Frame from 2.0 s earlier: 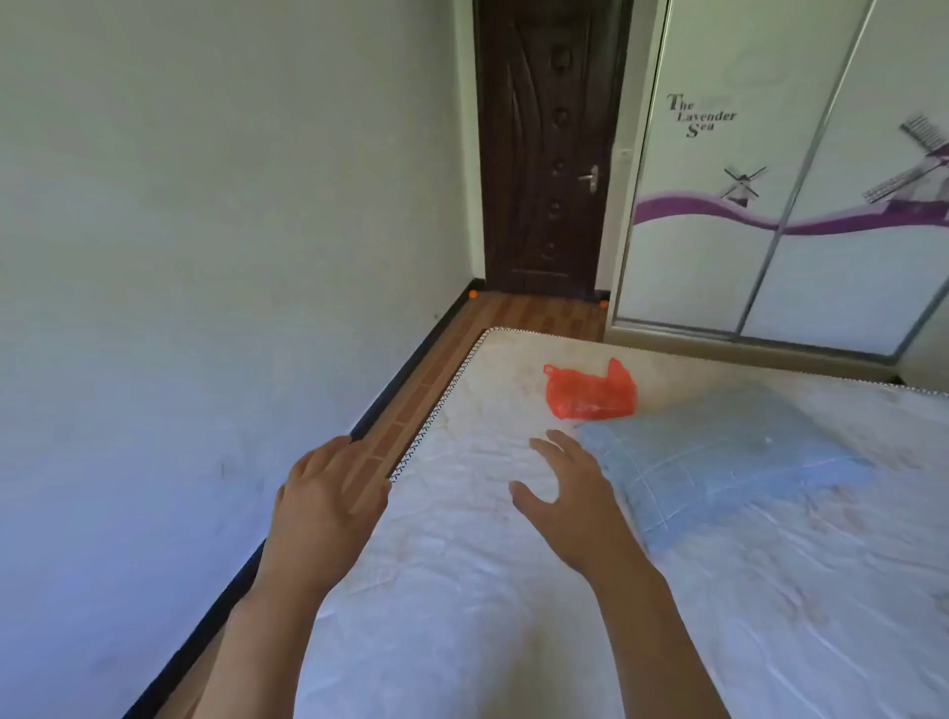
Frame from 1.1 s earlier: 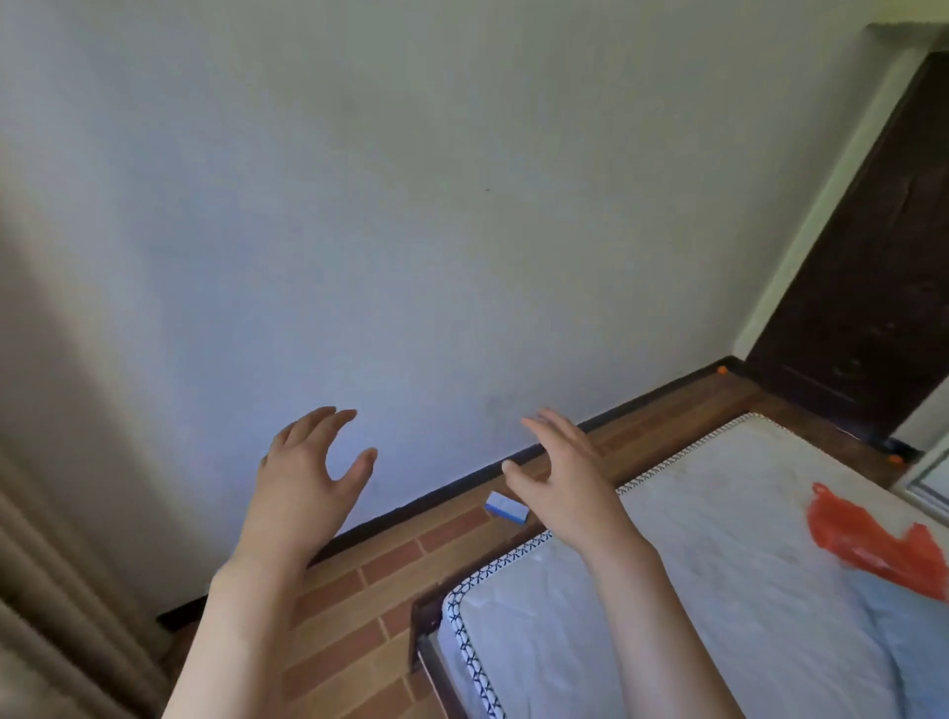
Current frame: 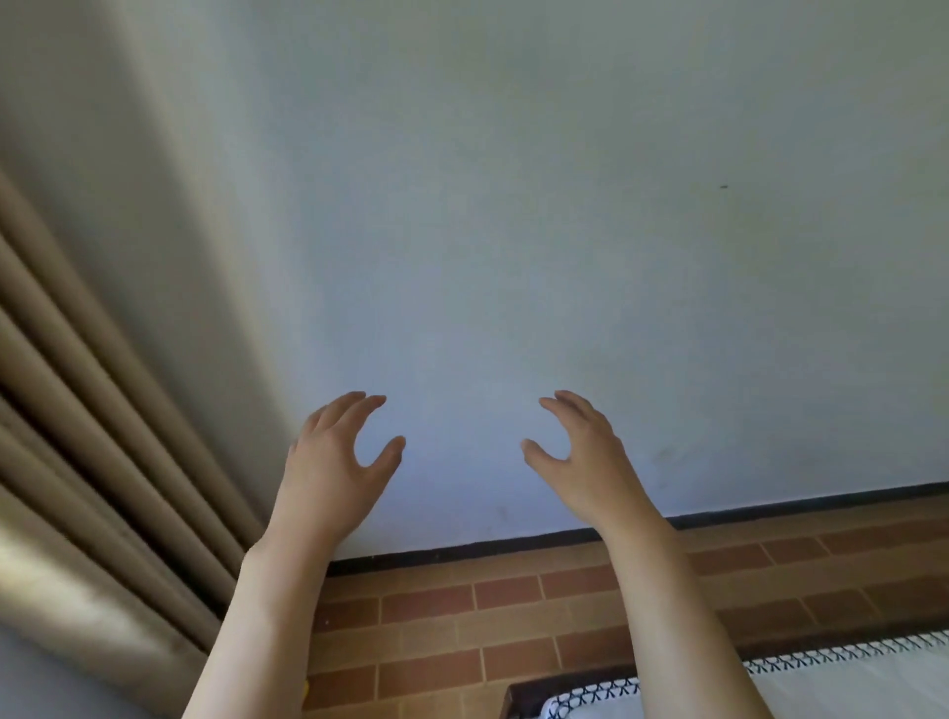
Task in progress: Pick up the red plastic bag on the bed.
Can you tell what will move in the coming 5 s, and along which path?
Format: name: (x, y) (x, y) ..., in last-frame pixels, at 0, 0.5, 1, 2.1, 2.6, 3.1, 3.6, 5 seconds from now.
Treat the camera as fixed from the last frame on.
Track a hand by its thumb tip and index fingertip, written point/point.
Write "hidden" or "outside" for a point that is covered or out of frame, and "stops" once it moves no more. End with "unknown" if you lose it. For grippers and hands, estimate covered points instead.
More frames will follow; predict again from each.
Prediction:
left hand: (398, 436)/(382, 393) (512, 361)/(500, 327) (626, 325)/(631, 302) (693, 309)/(705, 303) (850, 311)/(856, 302) (944, 344)/(941, 341) outside outside
right hand: (528, 439)/(543, 398) (611, 376)/(627, 347) (686, 347)/(716, 338) (749, 331)/(788, 335) (919, 355)/outside outside outside outside

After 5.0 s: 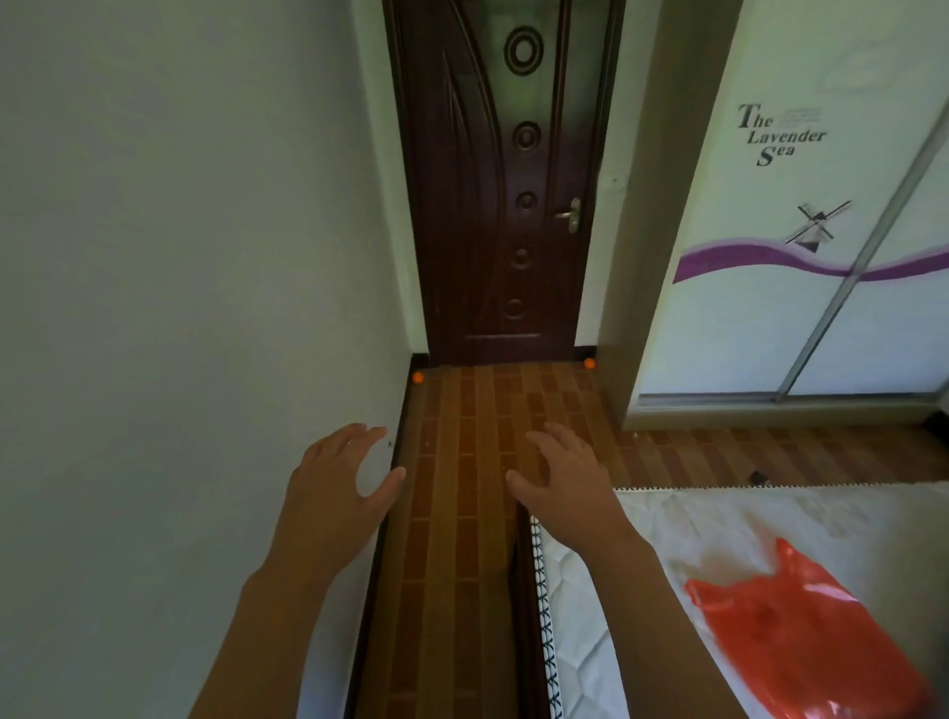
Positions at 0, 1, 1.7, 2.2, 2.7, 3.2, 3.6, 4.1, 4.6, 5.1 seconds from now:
left hand: (401, 467)/(384, 426) (418, 303)/(413, 286) (412, 246)/(405, 242) (456, 210)/(449, 211) (554, 207)/(555, 198) (632, 200)/(640, 193) (670, 213)/(683, 212) (740, 226)/(757, 227) (838, 283)/(864, 280) (904, 353)/(943, 376)
right hand: (510, 466)/(526, 426) (480, 312)/(492, 303) (464, 250)/(476, 246) (500, 222)/(509, 220) (595, 220)/(614, 216) (658, 221)/(682, 220) (691, 238)/(720, 241) (764, 259)/(796, 266) (862, 316)/(904, 334) (887, 402)/(928, 436)

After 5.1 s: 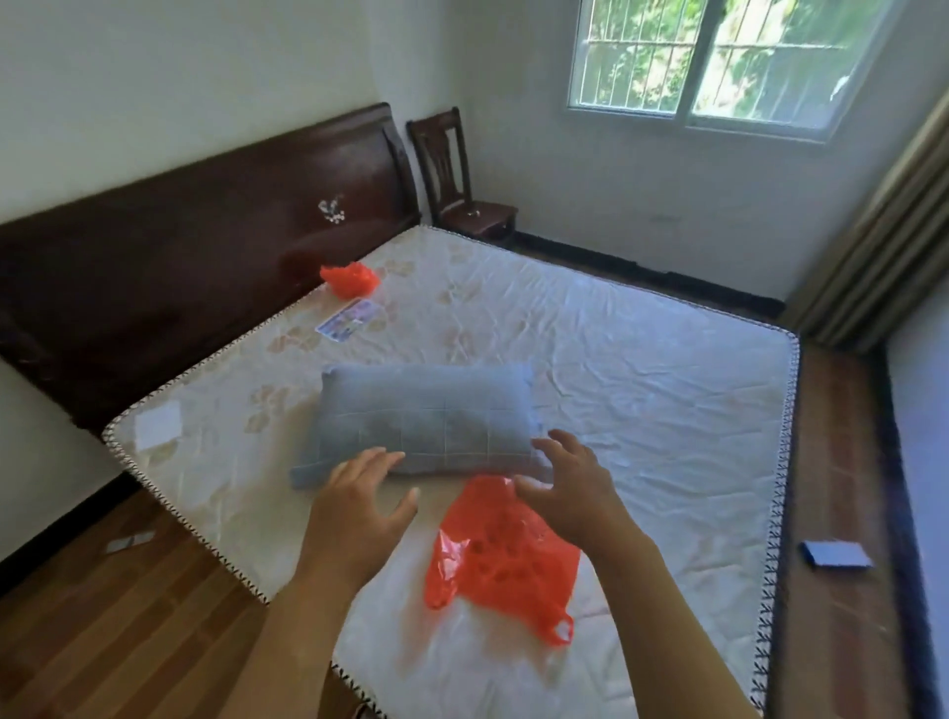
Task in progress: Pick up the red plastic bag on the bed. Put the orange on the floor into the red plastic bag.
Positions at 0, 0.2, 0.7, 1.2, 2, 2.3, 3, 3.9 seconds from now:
red plastic bag with black print: (504, 556) (504, 556) (504, 556) (504, 556) (504, 538) (500, 536) (502, 513) (418, 485)
left hand: (416, 490)/(400, 457) (437, 460)/(430, 430) (445, 469)/(446, 458) (465, 538)/(461, 518) (448, 611)/(459, 576) (448, 592)/(457, 582) (454, 477)/(465, 463) (325, 449)/(328, 437)
right hand: (513, 480)/(530, 440) (528, 461)/(549, 429) (509, 494)/(535, 480) (526, 549)/(547, 547) (544, 614)/(561, 610) (552, 610)/(548, 604) (562, 491)/(558, 494) (470, 414)/(470, 423)

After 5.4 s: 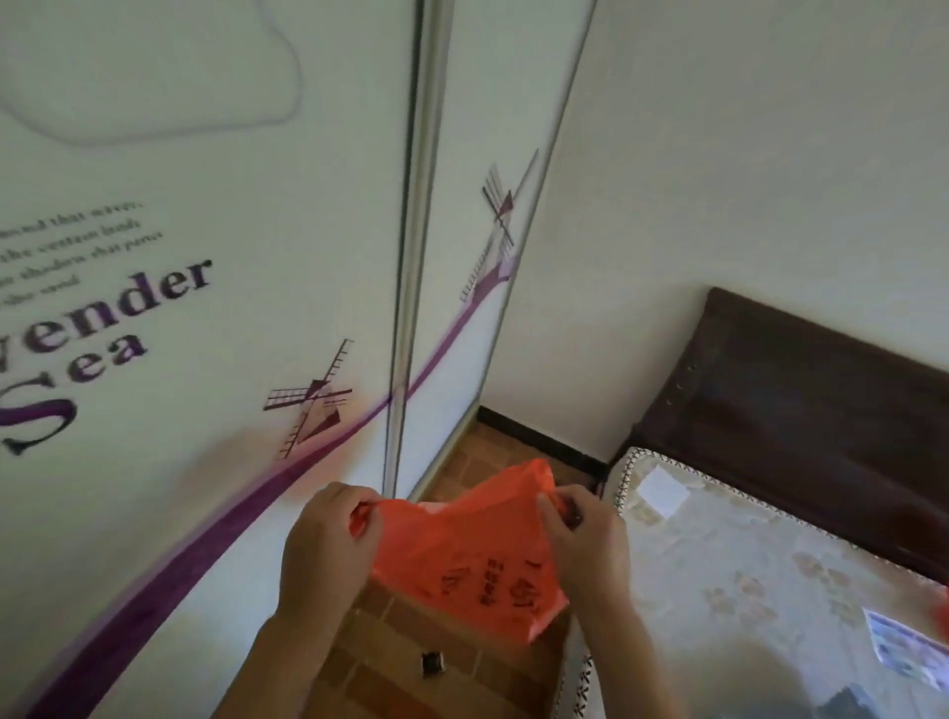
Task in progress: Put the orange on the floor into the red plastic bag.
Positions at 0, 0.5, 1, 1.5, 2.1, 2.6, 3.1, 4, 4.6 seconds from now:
red plastic bag with black print: (467, 556) (311, 611) outside hidden hidden hidden hidden hidden hidden
left hand: (381, 517)/(381, 506) (170, 692)/(173, 672) outside unknown
right hand: (541, 496)/(542, 508) (358, 520)/(365, 535) outside outside unknown

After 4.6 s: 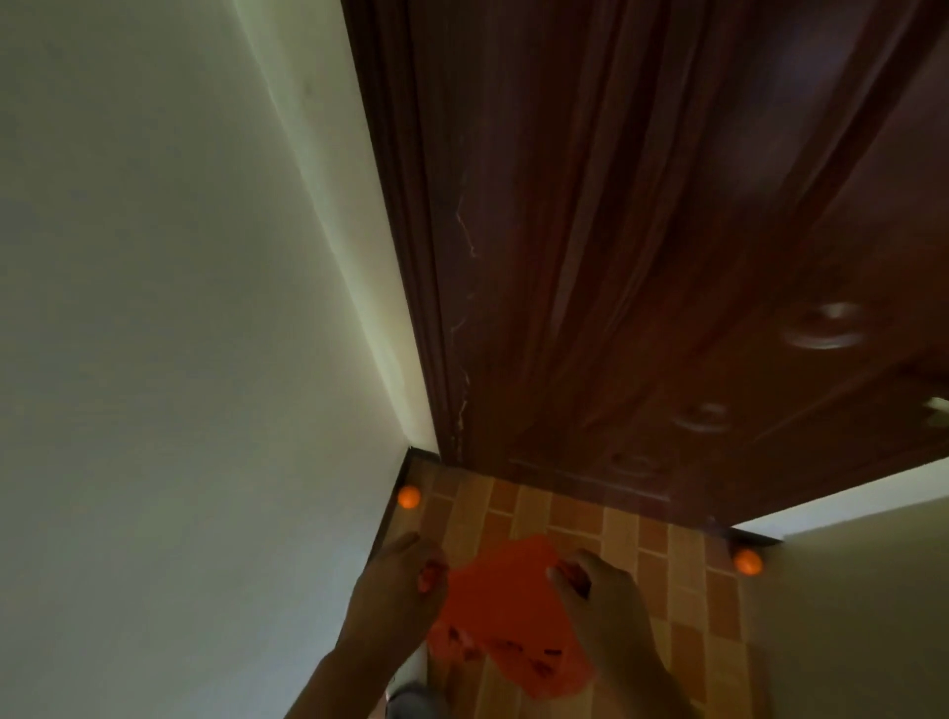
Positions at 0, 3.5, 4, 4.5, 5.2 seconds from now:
red plastic bag with black print: (507, 612) (464, 542) (470, 542) (476, 542) (463, 541)
right hand: (548, 565)/(553, 560) (489, 533)/(491, 515) unknown

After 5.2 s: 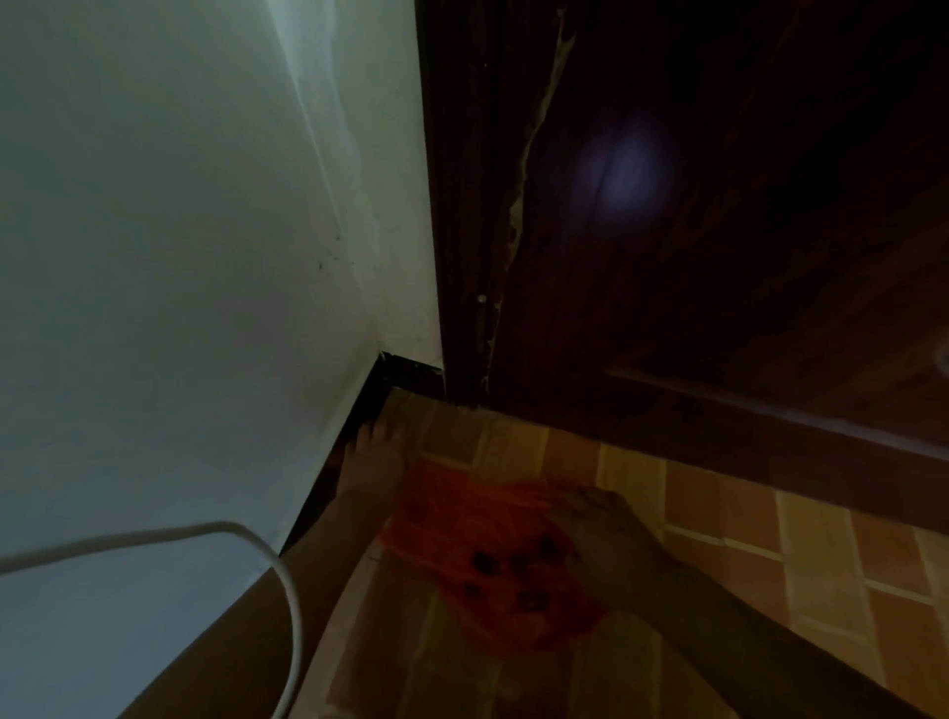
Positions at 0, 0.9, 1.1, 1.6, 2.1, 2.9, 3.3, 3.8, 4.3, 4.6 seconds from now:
red plastic bag with black print: (497, 556) (537, 578) (538, 583) (518, 560) (585, 554) hidden hidden hidden hidden hidden
orange: hidden (525, 529) (526, 536) (528, 530) (582, 544) hidden hidden hidden hidden hidden
left hand: (401, 461)/(398, 430) (524, 566)/(531, 499) (525, 570)/(530, 502) (419, 498)/(409, 460) (493, 465)/(502, 469) unknown
right hand: (561, 549)/(540, 506) (591, 523)/(575, 517) (590, 525)/(581, 527) (611, 533)/(611, 543) (713, 529)/(698, 537) unknown

